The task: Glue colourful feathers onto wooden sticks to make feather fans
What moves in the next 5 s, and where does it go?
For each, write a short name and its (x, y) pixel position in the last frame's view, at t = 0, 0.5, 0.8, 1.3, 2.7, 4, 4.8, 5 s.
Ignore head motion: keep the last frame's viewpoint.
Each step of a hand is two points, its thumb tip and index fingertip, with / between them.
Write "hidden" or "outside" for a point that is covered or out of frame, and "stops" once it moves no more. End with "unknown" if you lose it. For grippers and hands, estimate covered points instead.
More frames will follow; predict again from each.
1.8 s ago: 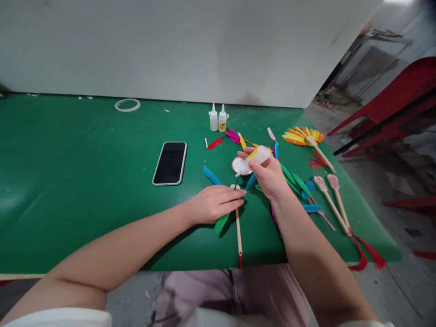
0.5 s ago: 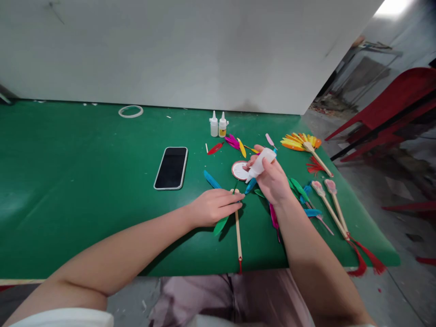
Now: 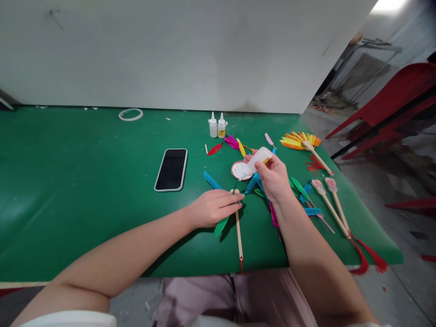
white glue bottle with yellow label: (259, 161) (273, 164) (266, 159) (264, 164) (261, 164) (267, 159) (278, 158) (274, 161)
right hand: (255, 161)/(255, 152) (264, 159)/(270, 156) (270, 152)/(259, 148) (266, 150)/(257, 160) (262, 155)/(253, 157) (267, 153)/(261, 146) (277, 148)/(274, 144) (270, 149)/(267, 152)

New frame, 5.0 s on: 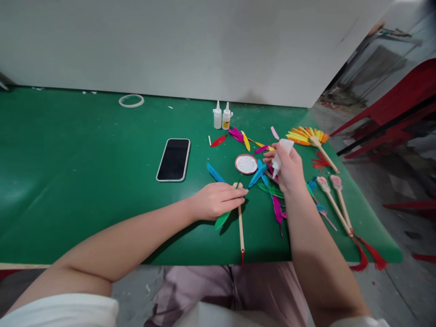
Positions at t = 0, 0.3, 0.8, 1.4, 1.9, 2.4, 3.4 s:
white glue bottle with yellow label: (281, 155) (272, 162) (270, 166) (267, 163) (274, 160) (264, 157) (265, 157)
right hand: (278, 142)/(274, 145) (275, 143)/(262, 158) (269, 147)/(261, 163) (267, 154)/(255, 158) (274, 145)/(266, 152) (269, 147)/(263, 149) (260, 151)/(263, 145)

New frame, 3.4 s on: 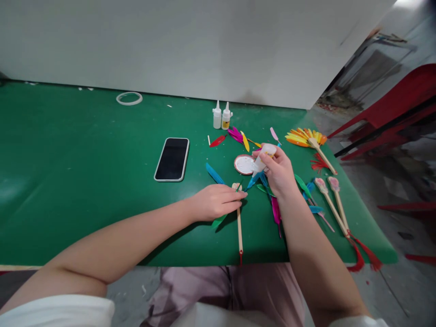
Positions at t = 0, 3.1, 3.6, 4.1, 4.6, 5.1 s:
green feather: (221, 219) hidden hidden (236, 323) (226, 229) (226, 226)
right hand: (260, 152)/(263, 146) (258, 153)/(256, 151) (258, 154)/(256, 150) (270, 145)/(263, 146) (286, 141)/(268, 146) (271, 154)/(265, 156)

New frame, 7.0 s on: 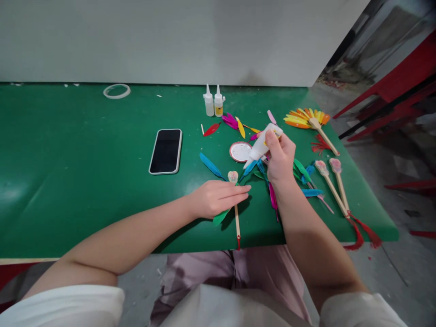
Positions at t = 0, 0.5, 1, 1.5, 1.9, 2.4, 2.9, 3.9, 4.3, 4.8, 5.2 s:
white glue bottle with yellow label: (264, 144) (264, 142) (265, 142) (265, 142) (265, 142) (269, 142) (287, 135) (267, 145) (283, 136) (287, 121) (270, 145)
green feather: (222, 215) (221, 216) (221, 216) (221, 216) (221, 216) (221, 215) (222, 214) (223, 218) (223, 218) (200, 162) (198, 149)
left hand: (235, 202)/(248, 198) (233, 203)/(248, 198) (233, 203)/(247, 198) (234, 202)/(247, 198) (234, 202)/(247, 198) (235, 202)/(246, 197) (235, 203)/(248, 196) (237, 217)/(248, 202) (236, 213)/(250, 200) (201, 160)/(212, 140) (205, 144)/(204, 143)
right hand: (269, 130)/(261, 137) (273, 126)/(258, 136) (274, 126)/(260, 135) (274, 126)/(260, 134) (272, 128)/(260, 133) (282, 126)/(261, 134) (310, 118)/(283, 125) (275, 128)/(261, 137) (298, 121)/(277, 128) (298, 121)/(282, 122) (258, 155)/(270, 136)

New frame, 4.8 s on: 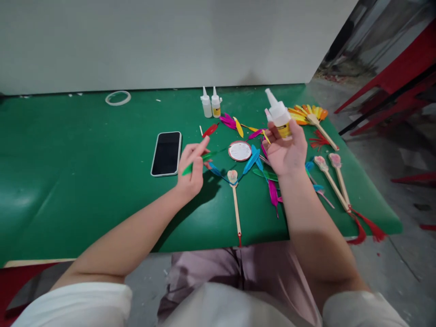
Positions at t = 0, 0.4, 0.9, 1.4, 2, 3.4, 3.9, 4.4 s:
white glue bottle with yellow label: (281, 118) (266, 143) (251, 205) (267, 200) (274, 193) stops
green feather: (198, 163) (196, 150) (208, 152) (218, 161) (217, 165) (212, 167) stops
left hand: (199, 160)/(209, 141) (203, 145)/(203, 144) (209, 151)/(209, 149) (211, 156)/(214, 153) (210, 159)/(210, 141) (208, 159)/(211, 144) (209, 160)/(213, 146) (209, 160)/(213, 147)
right hand: (292, 118)/(277, 120) (255, 153)/(266, 134) (249, 207)/(247, 187) (268, 202)/(259, 189) (260, 203)/(257, 185) (243, 190)/(239, 181) (241, 188)/(235, 177) (247, 185)/(237, 177)

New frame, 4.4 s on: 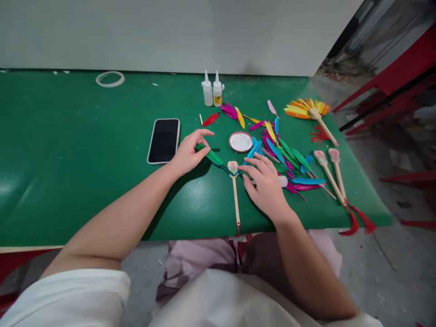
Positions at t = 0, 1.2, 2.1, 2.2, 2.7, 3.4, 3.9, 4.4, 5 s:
left hand: (209, 149)/(214, 135) (211, 149)/(212, 133) (203, 140)/(204, 126) (204, 140)/(204, 127) (205, 142)/(205, 128) (204, 142)/(205, 128) (199, 136)/(199, 123) (201, 137)/(203, 124) (202, 138)/(208, 130)
right hand: (247, 175)/(238, 167) (237, 179)/(230, 174) (236, 179)/(230, 174) (236, 179)/(229, 174) (236, 179)/(230, 175) (237, 179)/(229, 174) (239, 179)/(230, 174) (264, 165)/(260, 165) (267, 187)/(266, 175)

